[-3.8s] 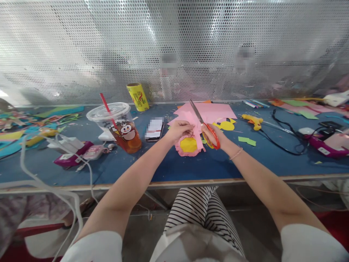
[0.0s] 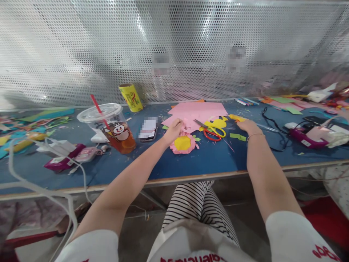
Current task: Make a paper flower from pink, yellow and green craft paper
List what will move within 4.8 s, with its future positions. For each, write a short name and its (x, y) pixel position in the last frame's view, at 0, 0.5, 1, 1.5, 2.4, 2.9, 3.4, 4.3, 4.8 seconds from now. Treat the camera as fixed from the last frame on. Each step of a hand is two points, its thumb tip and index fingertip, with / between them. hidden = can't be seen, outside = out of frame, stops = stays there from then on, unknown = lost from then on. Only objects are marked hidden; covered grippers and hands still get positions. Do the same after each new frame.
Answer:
yellow hot glue gun: hidden (228, 104) (213, 107) (208, 109) (218, 107) (234, 121) stops
small pink paper strip: (185, 124) (185, 124) (187, 125) (189, 123) (187, 121) (187, 121) (193, 124) stops
left hand: (184, 123)/(184, 126) (186, 122)/(184, 127) (188, 126)/(185, 128) (189, 126)/(185, 128) (187, 122)/(186, 126) (187, 121)/(184, 126) (188, 123)/(191, 123) (188, 123)/(187, 123) (188, 124)/(188, 124)

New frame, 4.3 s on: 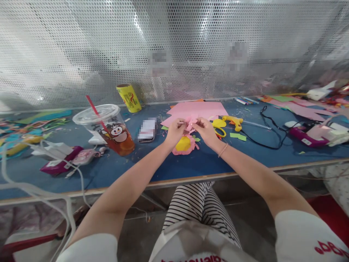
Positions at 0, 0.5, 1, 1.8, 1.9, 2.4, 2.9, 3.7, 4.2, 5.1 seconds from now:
left hand: (188, 123)/(187, 123) (188, 124)/(188, 124) (189, 126)/(190, 125) (189, 130)/(190, 127) (190, 130)/(190, 127) (190, 130)/(192, 125) (191, 130)/(193, 124) (190, 131)/(195, 123) (195, 126)/(195, 127) (192, 131)/(197, 127)

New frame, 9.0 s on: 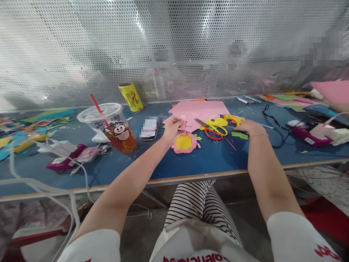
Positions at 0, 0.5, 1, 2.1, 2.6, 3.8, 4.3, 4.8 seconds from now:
yellow hot glue gun: (235, 119) (232, 119) hidden (210, 109) (211, 108) (211, 107) (226, 109) (251, 118)
left hand: (184, 121)/(180, 120) (181, 120)/(182, 120) (187, 123)/(184, 123) (190, 124)/(185, 126) (189, 124)/(183, 125) (188, 122)/(183, 124) (185, 120)/(181, 122) (186, 119)/(181, 122)

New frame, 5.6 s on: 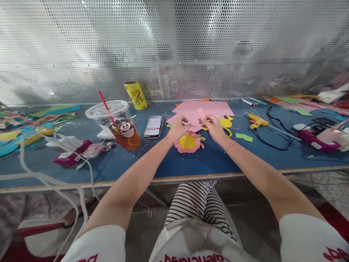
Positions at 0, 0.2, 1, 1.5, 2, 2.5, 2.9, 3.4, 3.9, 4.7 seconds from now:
pink and yellow paper flower: (188, 142) (188, 142) (194, 129) (183, 109) (189, 116) (200, 124) (196, 125) (198, 125) (199, 127) (196, 118)
small pink paper strip: (202, 115) (204, 116) (215, 110) (217, 109) (218, 108) (218, 105) (214, 111) (214, 115) stops
left hand: (191, 126)/(188, 124) (183, 136)/(181, 133) (187, 123)/(185, 120) (178, 116)/(183, 117) (180, 119)/(180, 117) (192, 125)/(188, 122) (188, 124)/(187, 121) (191, 122)/(188, 121) (193, 124)/(190, 123) (190, 124)/(186, 117)
right hand: (202, 120)/(204, 122) (204, 121)/(207, 122) (214, 116)/(220, 112) (217, 114)/(223, 110) (217, 113)/(223, 110) (218, 111)/(222, 108) (217, 113)/(219, 111) (214, 116)/(215, 112) (212, 120)/(213, 114) (212, 117)/(214, 114)

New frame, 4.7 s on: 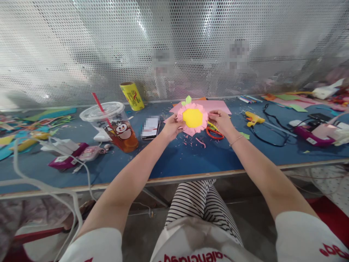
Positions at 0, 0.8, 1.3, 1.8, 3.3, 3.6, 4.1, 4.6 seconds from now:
pink and yellow paper flower: (193, 118) (191, 115) (187, 112) (189, 113) (193, 117) (193, 116) (194, 117) (189, 118)
left hand: (187, 124)/(183, 117) (189, 123)/(186, 118) (186, 120)/(182, 117) (189, 121)/(184, 118) (189, 124)/(186, 121) (191, 124)/(187, 120) (191, 124)/(188, 118) (182, 118)/(183, 117)
right hand: (208, 116)/(211, 113) (204, 121)/(204, 116) (208, 120)/(204, 116) (204, 117)/(206, 113) (210, 113)/(209, 112) (205, 118)/(209, 110) (205, 117)/(209, 109) (204, 121)/(206, 116)

